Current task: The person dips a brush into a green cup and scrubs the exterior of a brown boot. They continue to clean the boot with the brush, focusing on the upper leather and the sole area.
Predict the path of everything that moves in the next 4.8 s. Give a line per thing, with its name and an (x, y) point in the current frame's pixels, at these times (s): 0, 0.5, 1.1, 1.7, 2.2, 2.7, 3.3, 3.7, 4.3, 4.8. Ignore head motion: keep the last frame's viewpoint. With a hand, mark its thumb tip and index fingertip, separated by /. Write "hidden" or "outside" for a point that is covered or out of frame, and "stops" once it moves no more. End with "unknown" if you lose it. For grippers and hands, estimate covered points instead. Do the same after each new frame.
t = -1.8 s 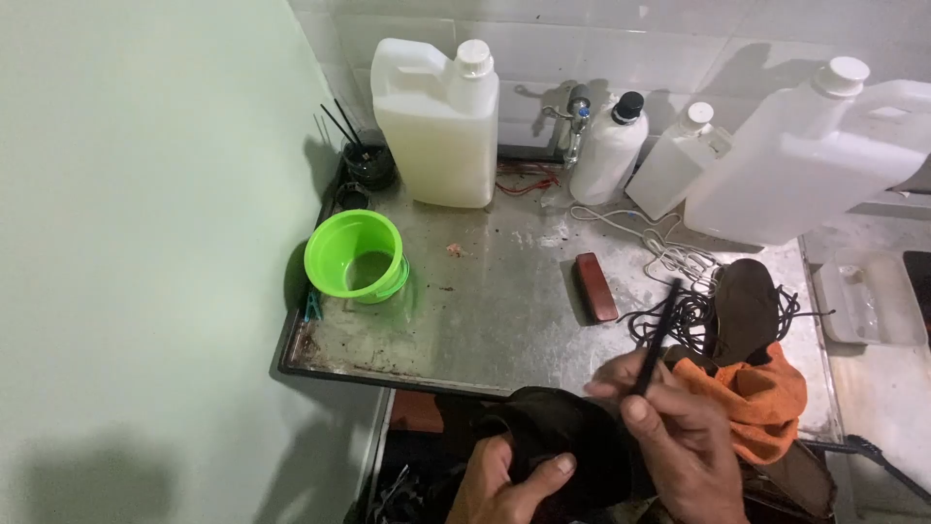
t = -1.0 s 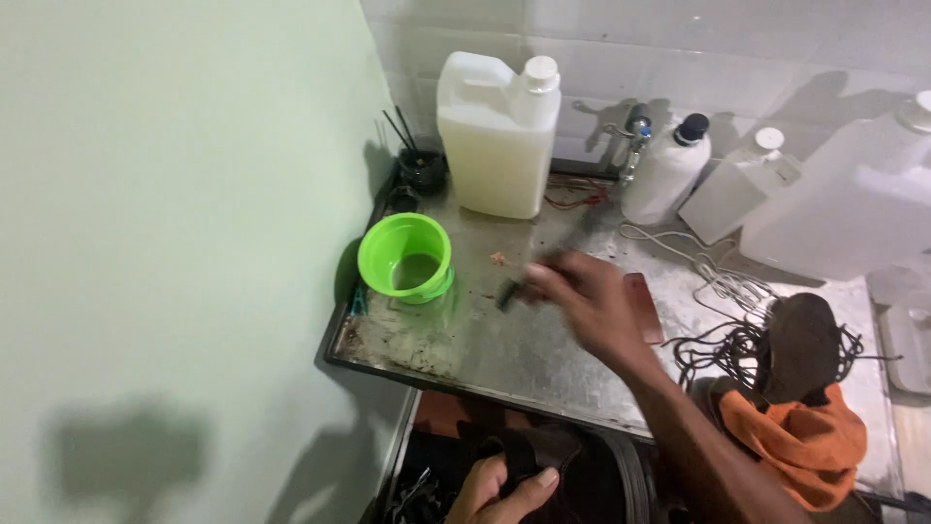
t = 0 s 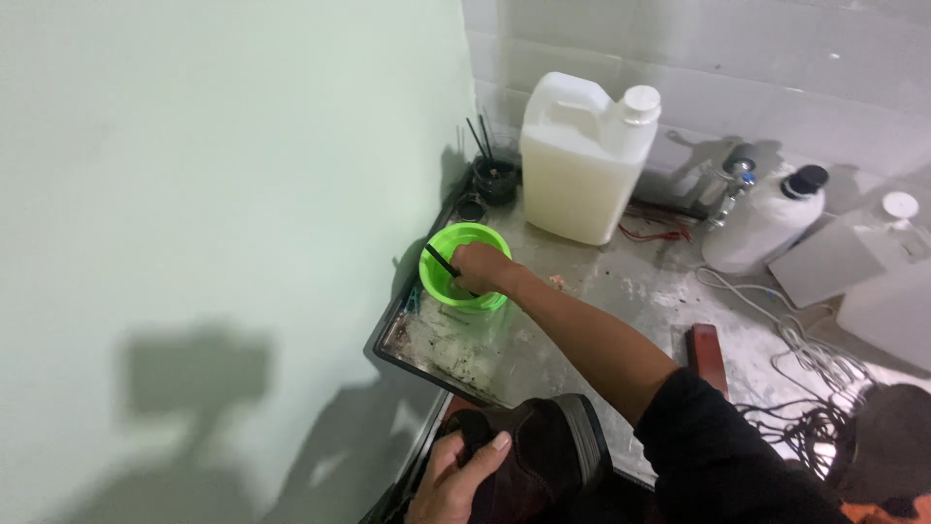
black long-handled brush: (452, 271) (449, 269) (540, 223) (780, 517) (736, 510) outside outside (712, 519) (724, 510) (715, 512)
brown leather boot: (532, 454) (529, 418) (558, 439) outside outside outside outside outside outside outside
left hand: (520, 477)/(508, 427) (502, 427)/(493, 387) (530, 415)/(531, 414) (682, 513)/(662, 522) outside outside outside outside outside outside
right hand: (456, 287)/(469, 280) (451, 280)/(460, 278) (523, 234)/(527, 240) (755, 520)/(751, 513) (717, 519)/(712, 514) outside outside outside/(688, 523) (708, 508)/(713, 512) (691, 512)/(690, 505)

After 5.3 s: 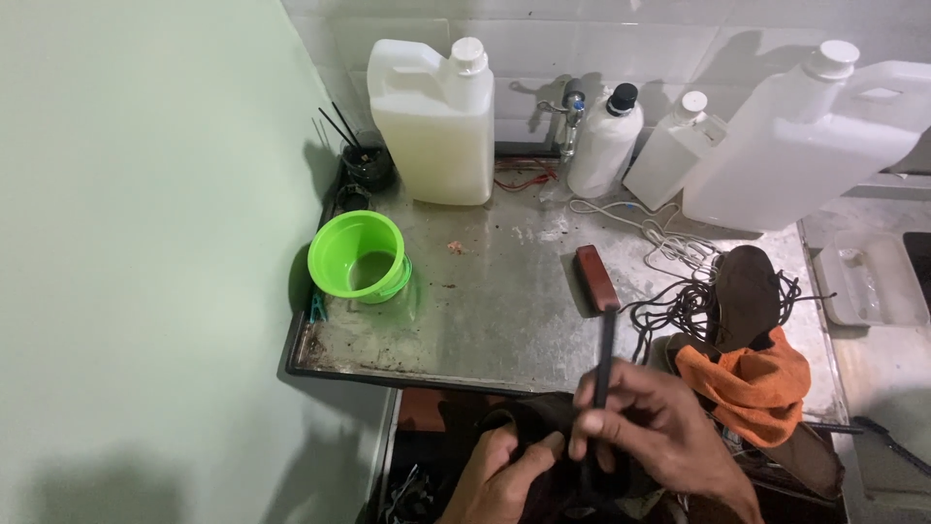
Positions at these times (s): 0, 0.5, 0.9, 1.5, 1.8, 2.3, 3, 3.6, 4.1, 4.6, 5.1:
black long-handled brush: (599, 400) (612, 387) (612, 422) (613, 381) (625, 372) (614, 361) (603, 390) (627, 370) (631, 381) stops
brown leather boot: (561, 460) (569, 459) (570, 466) (580, 468) (576, 466) (572, 454) (567, 451) (577, 456) (580, 462) (583, 468) (577, 462)
left hand: (556, 479)/(566, 444) (552, 429)/(548, 436) (559, 440)/(557, 441) (563, 448)/(559, 441) (558, 441)/(557, 432) (544, 443)/(554, 439) (559, 473)/(559, 453) (563, 495)/(562, 467) (560, 497)/(560, 469) (562, 493)/(566, 479) (553, 488)/(560, 472)
right hand: (582, 420)/(576, 416) (593, 401)/(591, 394) (595, 446)/(604, 447) (597, 388)/(596, 388) (606, 382)/(615, 385) (597, 369)/(603, 369) (589, 392)/(597, 392) (610, 381)/(618, 389) (615, 389)/(624, 390) (609, 400)/(621, 405) (609, 399)/(619, 399)

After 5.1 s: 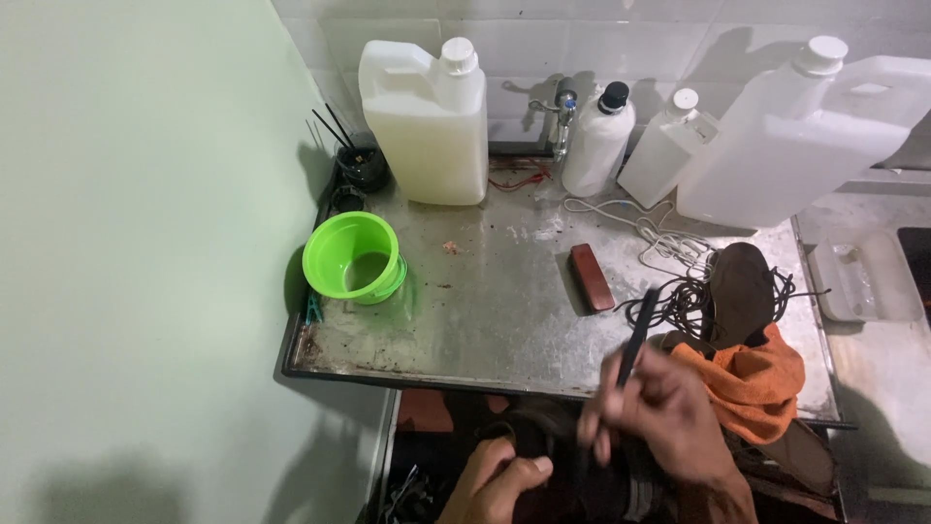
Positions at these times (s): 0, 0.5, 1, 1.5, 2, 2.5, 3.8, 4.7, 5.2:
black long-handled brush: (620, 384) (622, 379) (620, 382) (630, 390) (630, 385) (630, 392) (729, 361) hidden hidden
brown leather boot: (570, 466) (567, 466) (567, 466) (571, 471) (575, 474) (573, 476) (558, 454) (621, 421) (605, 413)
left hand: (546, 492)/(553, 476) (558, 494)/(536, 476) (552, 518)/(536, 471) outside/(538, 477) outside/(540, 479) (561, 520)/(538, 486) (557, 474)/(526, 420) outside/(591, 435) (571, 501)/(591, 452)
right hand: (599, 403)/(610, 403) (602, 392)/(614, 396) (602, 393)/(612, 394) (610, 405)/(615, 399) (613, 390)/(618, 387) (613, 398)/(616, 397) (745, 353)/(728, 345) (641, 375)/(629, 379) (698, 365)/(687, 352)

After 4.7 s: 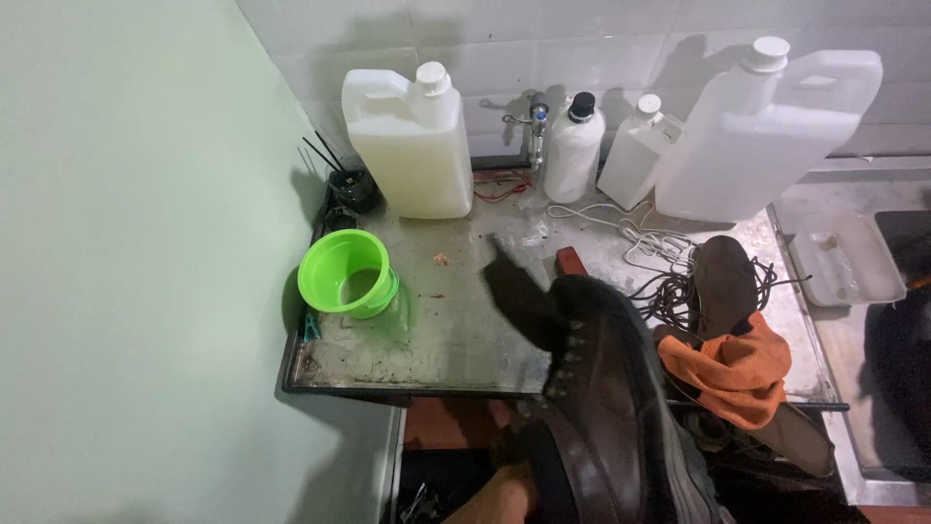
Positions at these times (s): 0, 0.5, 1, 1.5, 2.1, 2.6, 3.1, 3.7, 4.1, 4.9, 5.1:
black long-handled brush: hidden hidden (631, 433) (604, 397) (602, 397) (616, 399) (625, 389) (629, 425) (642, 446) (654, 474) (657, 449)
brown leather boot: (604, 408) (587, 401) (537, 384) (511, 379) (507, 372) (511, 372) (515, 373) (535, 393) (575, 397) (580, 418) (580, 417)
left hand: (592, 517)/(578, 424) (558, 487)/(577, 439) (518, 443)/(531, 400) (528, 453)/(524, 391) (524, 451)/(526, 402) (519, 456)/(506, 406) (524, 463)/(524, 423) (534, 484)/(537, 435) (572, 491)/(574, 442) (590, 479)/(570, 440) (586, 482)/(569, 441)
right hand: (636, 370)/(626, 376) (685, 354)/(675, 343) (621, 455)/(616, 448) (598, 404)/(594, 405) (574, 426)/(584, 419) (589, 429)/(603, 411) (606, 412)/(617, 403) (614, 438)/(624, 425) (629, 468)/(624, 460) (649, 472)/(656, 463) (643, 463)/(650, 453)

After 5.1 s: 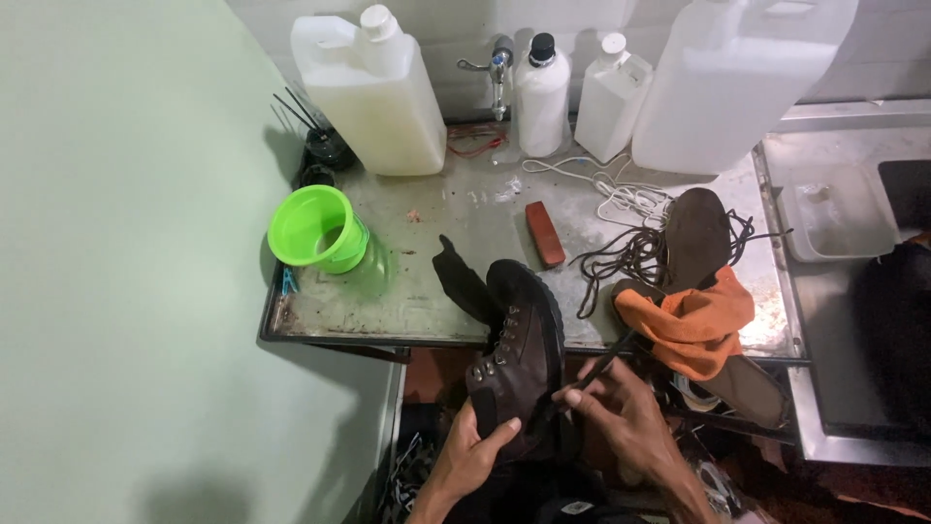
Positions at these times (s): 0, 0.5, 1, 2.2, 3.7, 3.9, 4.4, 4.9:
black long-handled brush: (582, 386) (572, 377) (576, 380) (567, 387) (511, 393) (511, 379) (523, 369) (505, 390)
left hand: (516, 415)/(509, 381) (499, 407)/(496, 370) (496, 406)/(497, 372) (501, 417)/(507, 386) (473, 380)/(508, 380) (467, 377)/(500, 363) stops
right hand: (566, 398)/(576, 390) (557, 387)/(568, 378) (559, 391)/(571, 379) (560, 397)/(567, 387) (504, 403)/(507, 393) (509, 385)/(512, 374) (511, 381)/(516, 369) (499, 408)/(499, 396)

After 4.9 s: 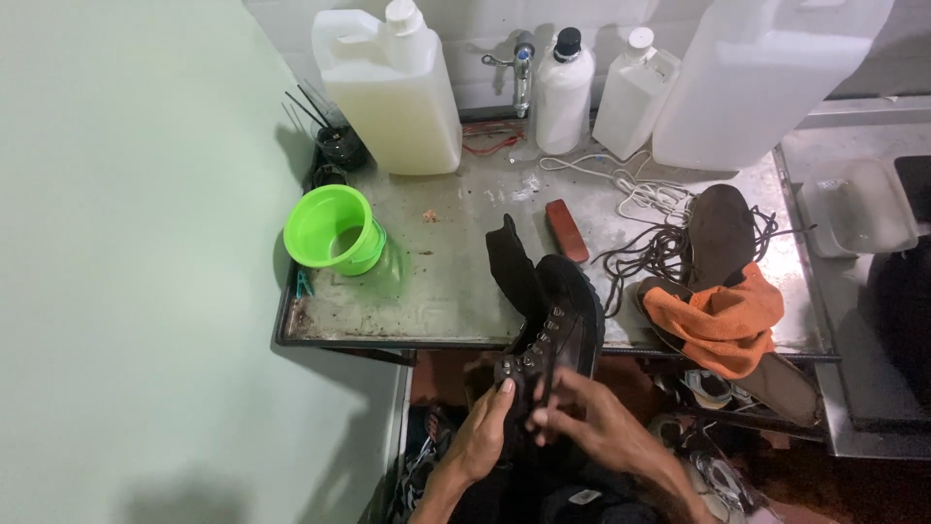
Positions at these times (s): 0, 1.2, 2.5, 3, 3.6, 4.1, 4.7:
black long-handled brush: (544, 393) (570, 377) (619, 372) (638, 366) (580, 398) (590, 383) (687, 345)
left hand: (509, 378)/(533, 361) (523, 391)/(528, 396) (542, 416)/(533, 389) (541, 414)/(528, 384) (541, 415)/(530, 385) (539, 413)/(529, 387) (542, 420)/(535, 393)
right hand: (539, 411)/(538, 399) (555, 396)/(559, 386) (607, 377)/(614, 370) (620, 370)/(627, 364) (578, 398)/(583, 393) (585, 389)/(586, 384) (671, 340)/(674, 340)

